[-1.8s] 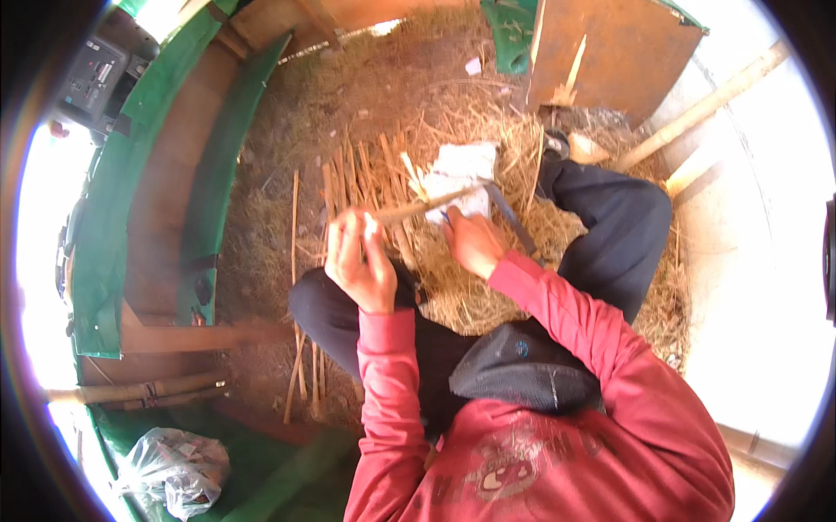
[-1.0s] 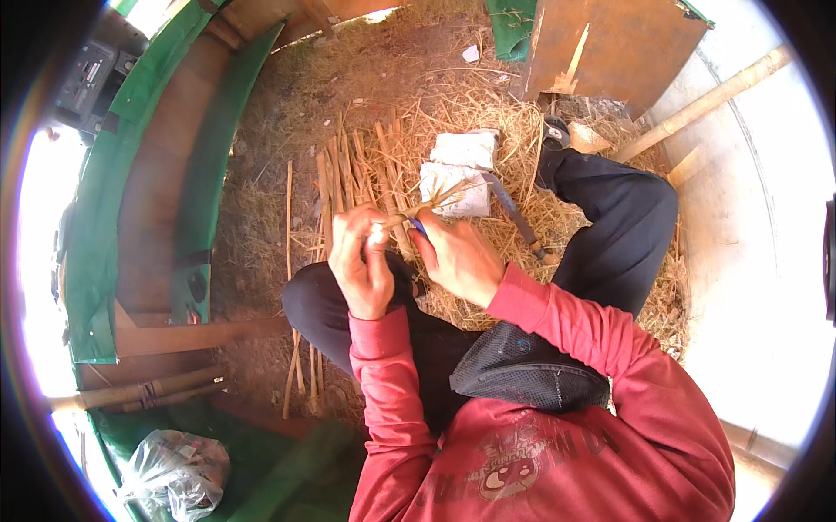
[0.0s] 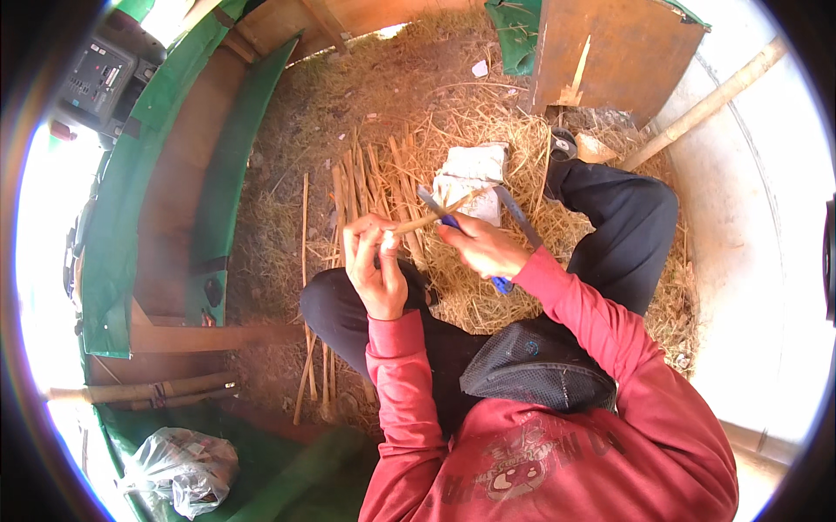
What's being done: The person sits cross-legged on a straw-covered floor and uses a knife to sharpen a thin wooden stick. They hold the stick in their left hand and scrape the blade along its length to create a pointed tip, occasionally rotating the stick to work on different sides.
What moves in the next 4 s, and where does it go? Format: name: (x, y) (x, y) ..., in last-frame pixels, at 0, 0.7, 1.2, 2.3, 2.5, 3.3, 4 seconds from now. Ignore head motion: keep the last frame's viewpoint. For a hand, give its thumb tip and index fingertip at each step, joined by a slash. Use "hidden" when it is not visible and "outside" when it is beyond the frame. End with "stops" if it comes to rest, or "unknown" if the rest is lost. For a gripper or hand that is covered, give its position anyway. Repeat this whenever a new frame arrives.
blue utility knife: (460, 232) (436, 246) (455, 226) (432, 233) (483, 227) (455, 229) (444, 244)
left hand: (392, 231)/(391, 222) (383, 233)/(383, 227) (389, 224)/(388, 215) (378, 239)/(371, 230) (409, 237)/(402, 227) (410, 230)/(407, 219) (399, 235)/(390, 229)
right hand: (439, 231)/(446, 235) (430, 248)/(434, 230) (449, 234)/(456, 227) (434, 243)/(437, 226) (479, 229)/(483, 218) (452, 237)/(458, 230) (439, 257)/(443, 240)

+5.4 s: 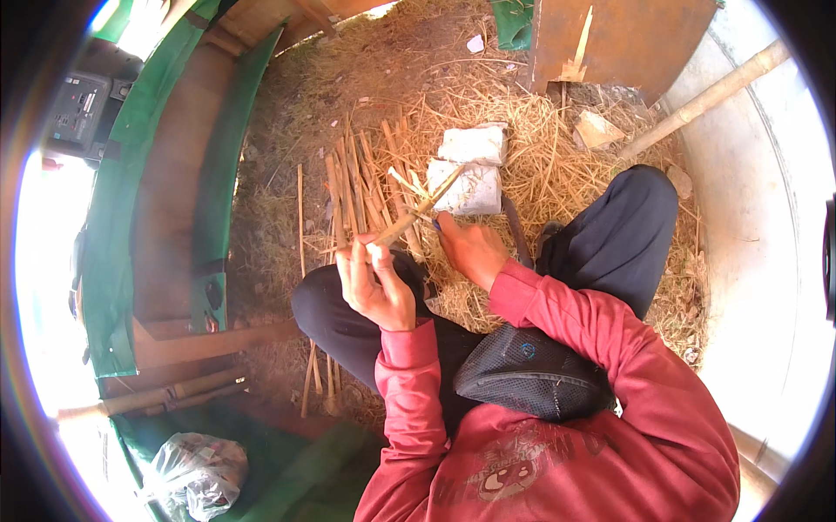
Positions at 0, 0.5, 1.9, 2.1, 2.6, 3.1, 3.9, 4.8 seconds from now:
thin bamboo stick: (418, 211) (421, 206) (409, 193) (400, 159) (383, 135) (379, 147) (389, 140) (385, 150)
blue utility knife: (438, 226) (452, 206) (466, 221) (481, 259) (492, 285) stops
machete with wooden handle: (516, 232) (516, 232) (516, 232) (516, 232) (511, 221) (523, 204) (545, 191) (399, 145)
left hand: (372, 242)/(365, 231) (384, 231)/(378, 223) (358, 215)/(358, 205) (345, 146)/(347, 137) (337, 110)/(339, 104) (344, 119)/(342, 113) (345, 113)/(343, 106) (346, 129)/(341, 129)
right hand: (439, 232)/(442, 221) (455, 214)/(462, 205) (453, 228)/(464, 242) (465, 259)/(479, 259) (525, 246)/(531, 242) (521, 211)/(530, 203) (540, 194)/(544, 204) (462, 156)/(451, 166)

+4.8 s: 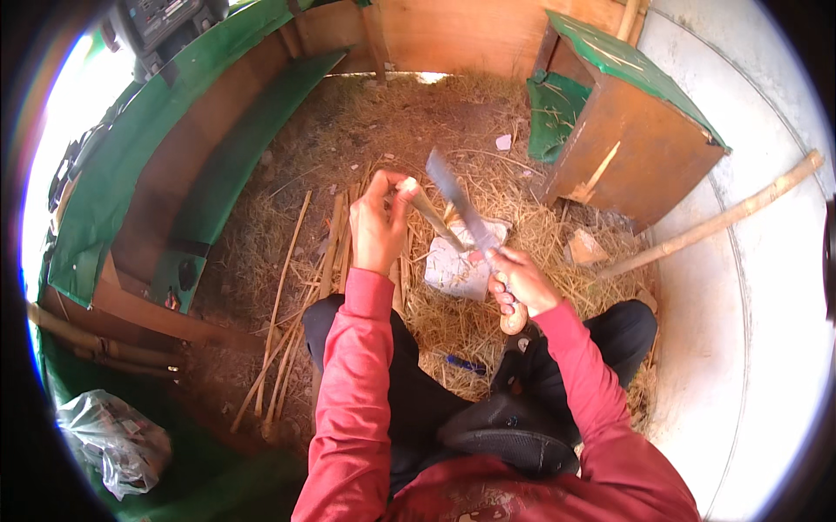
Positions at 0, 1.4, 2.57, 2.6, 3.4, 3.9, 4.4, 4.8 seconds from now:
thin bamboo stick: (435, 219) (440, 215) (437, 209) (436, 209) (444, 200) (439, 202) (444, 201) (421, 202)
machete with wooden handle: (474, 224) (470, 236) (475, 255) (474, 254) (476, 251) (476, 265) (477, 270) (467, 228)
left hand: (410, 187)/(404, 185) (423, 180)/(412, 180) (421, 168)/(412, 168) (419, 169)/(409, 169) (436, 163)/(424, 163) (426, 158)/(418, 158) (426, 151)/(416, 155) (394, 154)/(384, 160)
right hand: (492, 246)/(477, 250) (478, 245)/(486, 250) (480, 267)/(482, 277) (480, 266)/(479, 279) (482, 257)/(492, 270) (481, 287)/(485, 300) (477, 281)/(481, 284) (472, 257)/(469, 264)

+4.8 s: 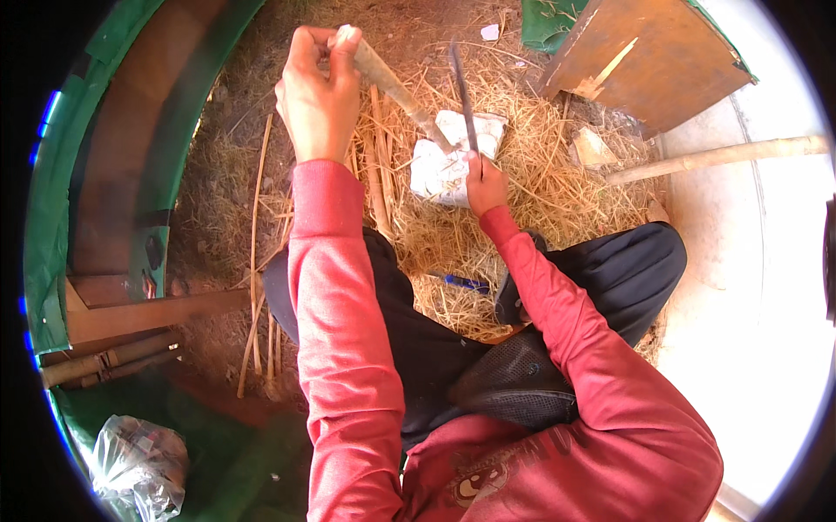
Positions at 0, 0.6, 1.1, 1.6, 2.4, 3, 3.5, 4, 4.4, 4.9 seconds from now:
thin bamboo stick: (398, 94) (383, 108) (396, 110) (396, 120) (405, 153) (430, 198) (431, 197) (439, 212) (440, 207) (441, 203)
blue utility knife: (461, 282) (461, 282) (461, 282) (461, 282) (481, 219) (430, 240) (425, 229) (471, 212) (459, 206) (445, 244)
machete with wooden handle: (469, 124) (494, 194) (512, 204) stops
left hand: (351, 35)/(339, 47) (325, 58)/(315, 66) (329, 76)/(326, 86) (337, 89)/(325, 101) (341, 152)/(338, 160) (392, 244)/(378, 258) (393, 243)/(377, 252) (409, 246)/(391, 250) (414, 243)/(401, 249) (401, 249)/(388, 253)
right hand: (470, 158)/(467, 165) (505, 212)/(519, 214) (452, 286)/(461, 276) (468, 286)/(472, 265) (473, 235)/(482, 232) (426, 251)/(437, 241) (423, 236)/(432, 224) (468, 215)/(475, 205) (458, 212)/(464, 202) (433, 252)/(444, 240)

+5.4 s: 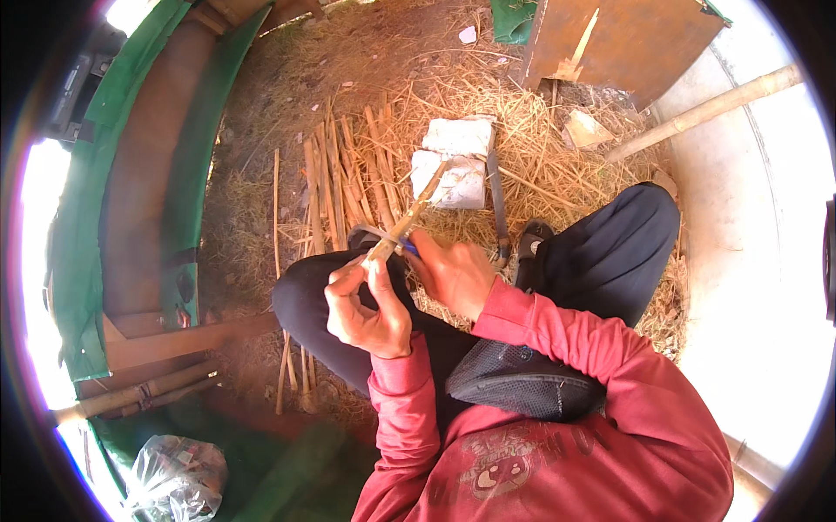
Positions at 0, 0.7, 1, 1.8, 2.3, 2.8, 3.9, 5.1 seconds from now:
thin bamboo stick: (409, 217) (410, 221) (394, 200) (408, 182) (410, 205) (399, 205) (393, 203) (412, 200)
blue utility knife: (409, 248) (448, 211) (422, 196) (424, 182) (399, 234) hidden (402, 234) (412, 233)
left hand: (370, 263)/(363, 267) (377, 259)/(371, 268) (335, 235)/(330, 248) (351, 202)/(346, 216) (364, 243)/(356, 248) (349, 236)/(345, 241) (342, 244)/(340, 247) (367, 247)/(363, 246)
right hand: (410, 259)/(417, 242) (453, 227)/(456, 214) (432, 206)/(434, 195) (423, 186)/(426, 183) (398, 246)/(403, 226) (436, 230)/(432, 207) (404, 246)/(417, 238) (416, 237)/(427, 226)

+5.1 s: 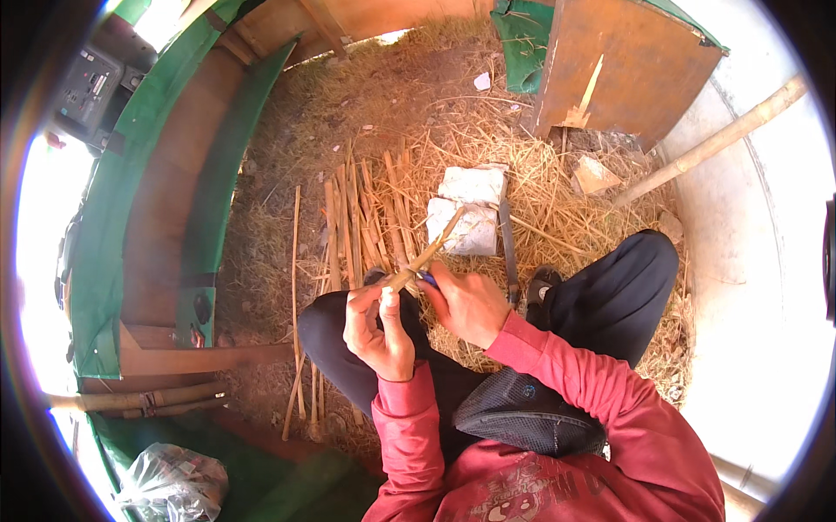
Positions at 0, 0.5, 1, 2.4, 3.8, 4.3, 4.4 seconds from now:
thin bamboo stick: (430, 252) (429, 256) (428, 255) (434, 256) (423, 247) (421, 251) (416, 241)
blue utility knife: (428, 279) (463, 259) (447, 291) (461, 274) (449, 265) (424, 282) (413, 273)
left hand: (387, 292)/(384, 291) (399, 296)/(394, 294) (392, 294)/(389, 282) (406, 297)/(404, 291) (376, 289)/(373, 295) (376, 293)/(373, 296) (370, 285)/(366, 290)
right hand: (432, 284)/(442, 274) (459, 263)/(472, 259) (443, 300)/(451, 289) (460, 284)/(468, 277) (457, 280)/(460, 266) (421, 289)/(432, 276) (414, 285)/(425, 275)

